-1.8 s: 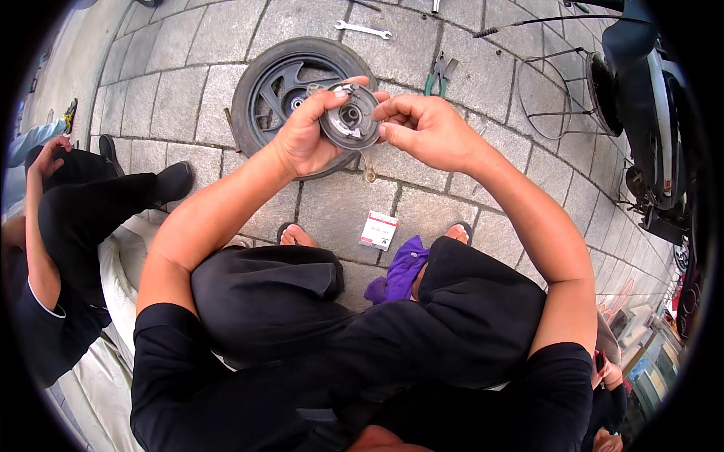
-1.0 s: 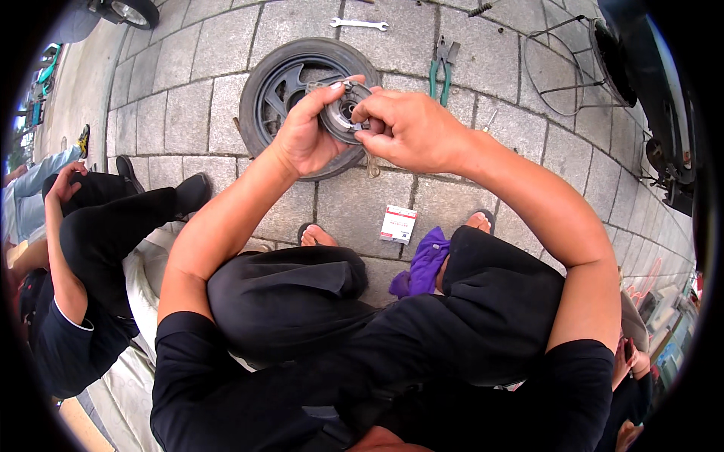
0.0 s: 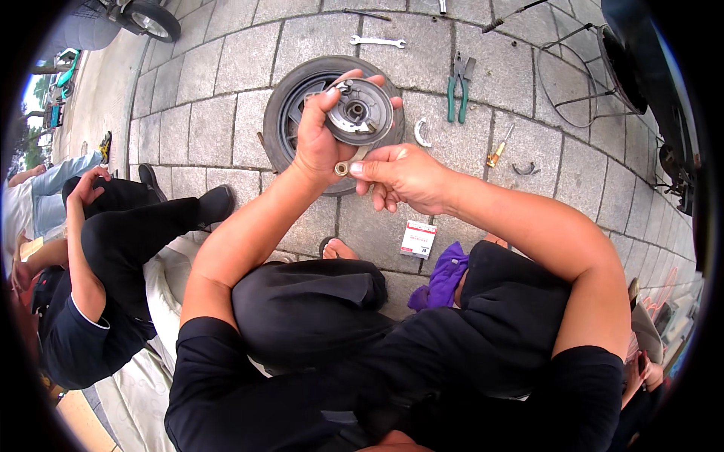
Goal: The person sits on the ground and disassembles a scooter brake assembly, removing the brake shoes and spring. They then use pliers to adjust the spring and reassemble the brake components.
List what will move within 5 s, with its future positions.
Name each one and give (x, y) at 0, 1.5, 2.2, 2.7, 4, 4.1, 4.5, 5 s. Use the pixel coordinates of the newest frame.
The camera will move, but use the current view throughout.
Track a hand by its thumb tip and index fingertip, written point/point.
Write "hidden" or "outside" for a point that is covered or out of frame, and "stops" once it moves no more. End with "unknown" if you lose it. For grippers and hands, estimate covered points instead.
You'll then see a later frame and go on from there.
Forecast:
round metal brake backing plate with lever: (359, 112) (370, 120) (380, 127) (380, 125) (382, 119) (384, 120) (403, 146) (426, 194)
curved silver brake shoe: (345, 121) (361, 138) (363, 140) (362, 136) (370, 131) (371, 132) (391, 157) (419, 197)
curved silver brake shoe: (419, 133) (419, 133) hidden hidden (418, 133) (417, 133) (440, 137) (471, 156)
left hand: (330, 87)/(364, 70) (353, 106)/(386, 103) (350, 108)/(382, 107) (353, 105)/(383, 108) (366, 105)/(386, 113) (368, 106)/(388, 115) (392, 131)/(400, 141) (432, 191)/(419, 184)
right hand: (356, 165)/(358, 180) (410, 112)/(410, 122) (381, 113)/(370, 97) (382, 109)/(373, 94) (414, 145)/(430, 140) (414, 145)/(430, 141) (434, 149)/(448, 142) (463, 161)/(470, 158)

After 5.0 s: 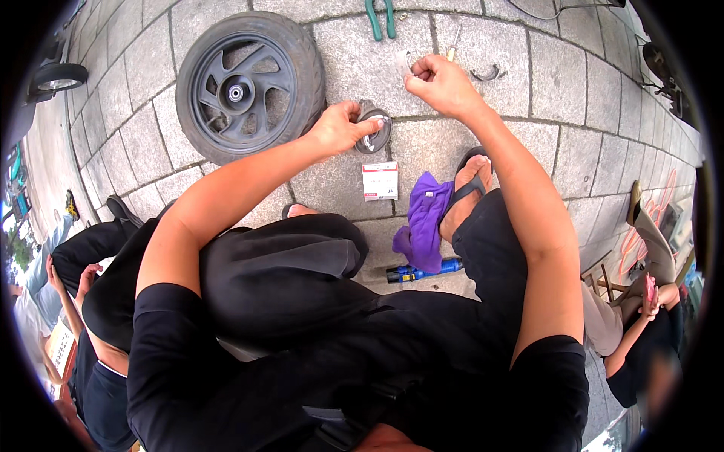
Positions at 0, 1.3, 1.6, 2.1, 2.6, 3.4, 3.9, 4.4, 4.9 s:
round metal brake backing plate with lever: (372, 130) (357, 130) stops
curved silver brake shoe: (369, 133) (326, 75) (304, 72) (266, 67) (261, 66) (262, 70) (237, 69) (217, 75) (218, 76)
curved silver brake shoe: (416, 72) (352, 93) (337, 93) (315, 84) (309, 83) (291, 80) (284, 77) (262, 59) (280, 71)
left hand: (381, 124)/(366, 118) (325, 81)/(325, 67) (303, 69)/(306, 51) (263, 70)/(272, 45) (261, 76)/(268, 52) (274, 78)/(269, 62) (261, 72)/(244, 58) (251, 71)/(234, 55) (255, 75)/(237, 59)
right hand: (407, 81)/(417, 75) (368, 93)/(359, 89) (361, 80)/(350, 81) (330, 79)/(326, 76) (295, 59)/(288, 68) (292, 89)/(289, 64) (281, 95)/(278, 63) (284, 83)/(267, 59) (276, 88)/(275, 65)

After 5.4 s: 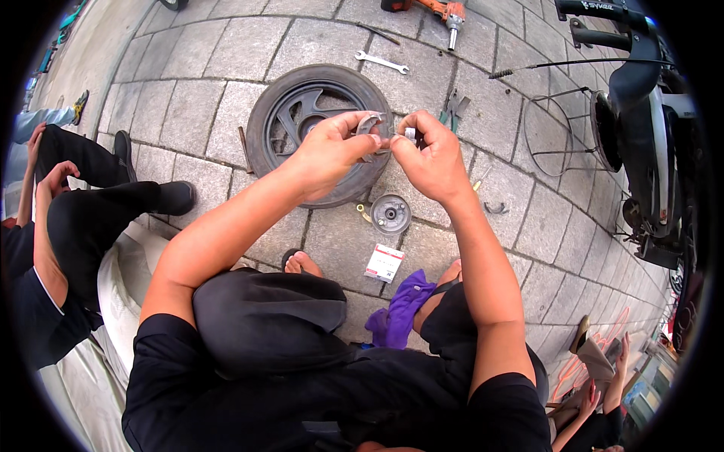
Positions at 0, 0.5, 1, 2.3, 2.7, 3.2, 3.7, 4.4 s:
curved silver brake shoe: (365, 124) (377, 129) (371, 135) (357, 145) (352, 139) (355, 134) (369, 132) (373, 137)
curved silver brake shoe: (409, 133) (400, 136) (394, 145) (390, 153) (384, 144) (382, 135) (390, 137) (388, 158)
left hand: (379, 136)/(383, 121) (382, 142)/(387, 122) (377, 139)/(383, 125) (369, 170)/(370, 139) (364, 162)/(364, 136) (365, 154)/(367, 134) (375, 155)/(377, 148) (369, 162)/(371, 160)
right hand: (396, 144)/(402, 137) (391, 144)/(387, 142) (390, 136)/(384, 138) (389, 159)/(380, 147) (382, 154)/(382, 129) (377, 169)/(377, 158) (389, 161)/(392, 157) (389, 165)/(393, 133)

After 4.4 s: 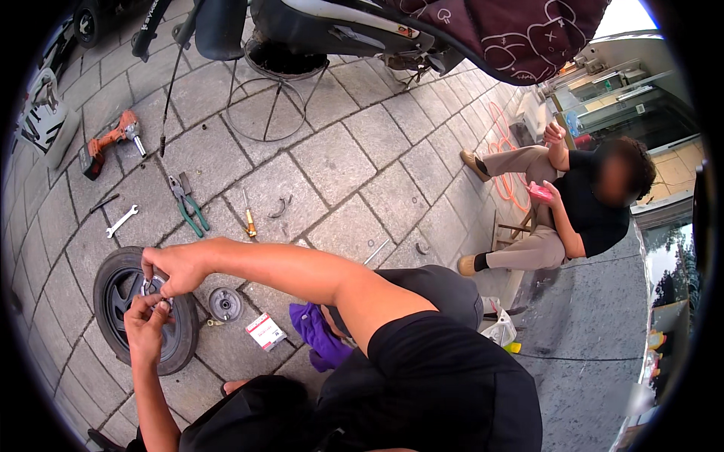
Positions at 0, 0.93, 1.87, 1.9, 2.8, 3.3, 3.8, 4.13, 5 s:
curved silver brake shoe: (148, 289) (153, 285) (155, 293) (154, 293) (162, 301) (151, 298) (147, 291) (150, 289) (150, 284)
curved silver brake shoe: (164, 293) (170, 277) (171, 287) (171, 287) (174, 295) (167, 285) (161, 278) (161, 272) (151, 269)
left hand: (163, 305)/(164, 301) (174, 300)/(173, 294) (176, 301)/(179, 299) (177, 302)/(179, 299) (183, 306)/(185, 307) (166, 301)/(161, 297) (154, 294)/(140, 279) (154, 288)/(146, 277) (153, 282)/(147, 276)
right hand: (166, 297)/(151, 274) (166, 277)/(156, 267) (167, 286)/(156, 277) (167, 286)/(156, 278) (168, 295)/(157, 287) (158, 280)/(149, 274) (157, 278)/(145, 265) (158, 275)/(147, 260) (153, 270)/(142, 255)

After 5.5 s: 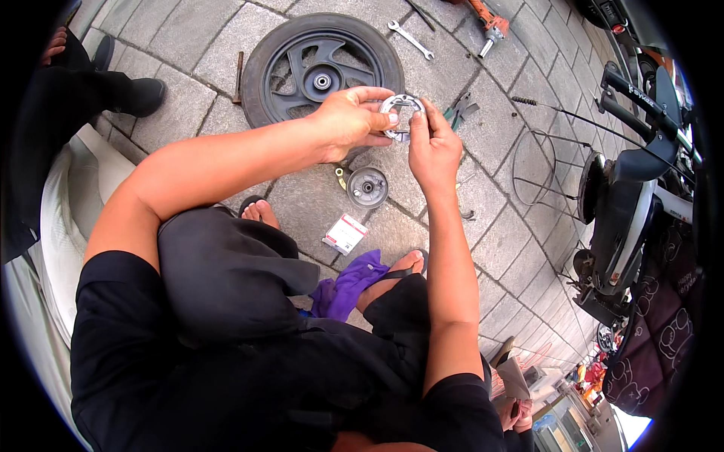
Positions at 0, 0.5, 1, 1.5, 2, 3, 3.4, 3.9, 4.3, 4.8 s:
curved silver brake shoe: (387, 110) (385, 105) (348, 97) (382, 80) (376, 99) (362, 108) (360, 55) (327, 39) (325, 39) (321, 36)
curved silver brake shoe: (416, 120) (414, 120) (380, 112) (369, 122) (381, 140) (397, 105) (399, 56) (362, 30) (360, 32) (356, 32)
green-handled pliers: (458, 111) (458, 111) (458, 111) (458, 111) (458, 111) (451, 115) (468, 114) (390, 90) (373, 84) (359, 78)
left hand: (396, 118)/(391, 98) (392, 111)/(393, 93) (372, 52)/(406, 78) (375, 66)/(403, 80) (383, 110)/(388, 108) (378, 73)/(381, 88) (368, 23)/(376, 35) (328, 7)/(347, 20) (322, 9)/(349, 21) (317, 9)/(338, 21)
right hand: (418, 114)/(422, 101) (415, 118)/(416, 106) (403, 134)/(413, 120) (396, 116)/(383, 110) (408, 120)/(397, 114) (426, 128)/(442, 129) (450, 128)/(451, 120) (395, 130)/(389, 92) (375, 123)/(376, 87) (361, 122)/(362, 87)

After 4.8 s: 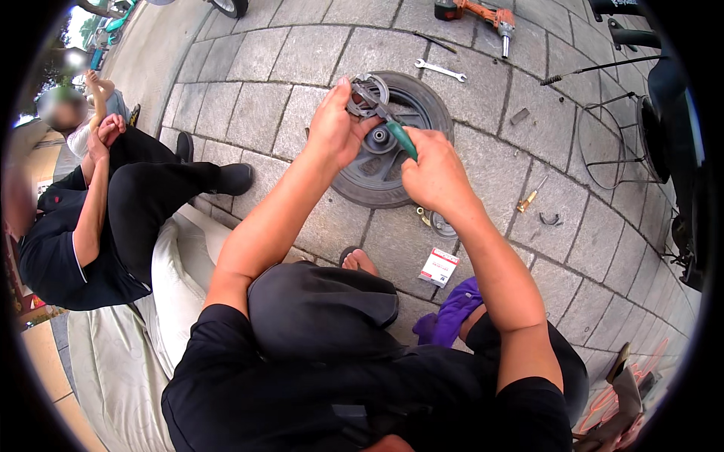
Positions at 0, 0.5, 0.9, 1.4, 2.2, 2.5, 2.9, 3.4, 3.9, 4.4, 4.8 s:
curved silver brake shoe: (355, 101) (355, 103) (352, 100) (352, 99) (346, 99) (348, 100) (346, 99) (345, 98) (347, 100) (347, 105) (383, 101)
curved silver brake shoe: (380, 87) (380, 90) (379, 88) (380, 86) (377, 88) (376, 88) (376, 88) (375, 88) (376, 90) (375, 90) (402, 128)
green-handled pliers: (391, 125) (388, 128) (384, 127) (384, 128) (379, 131) (376, 131) (373, 130) (372, 130) (374, 131) (407, 130) (427, 101)
left hand: (341, 80)/(363, 83) (340, 83)/(362, 86) (335, 82)/(363, 87) (333, 82)/(361, 86) (330, 76)/(355, 88) (331, 77)/(354, 89) (328, 79)/(351, 88) (328, 80)/(348, 87) (330, 80)/(350, 88) (334, 81)/(357, 86) (370, 93)/(393, 100)
right hand: (413, 161)/(404, 131) (406, 165)/(399, 136) (399, 166)/(394, 137) (398, 166)/(394, 137) (392, 171)/(387, 144) (388, 172)/(386, 144) (385, 172)/(385, 143) (384, 173)/(385, 145) (383, 172)/(386, 143) (429, 167)/(416, 154) (415, 121)/(413, 127)

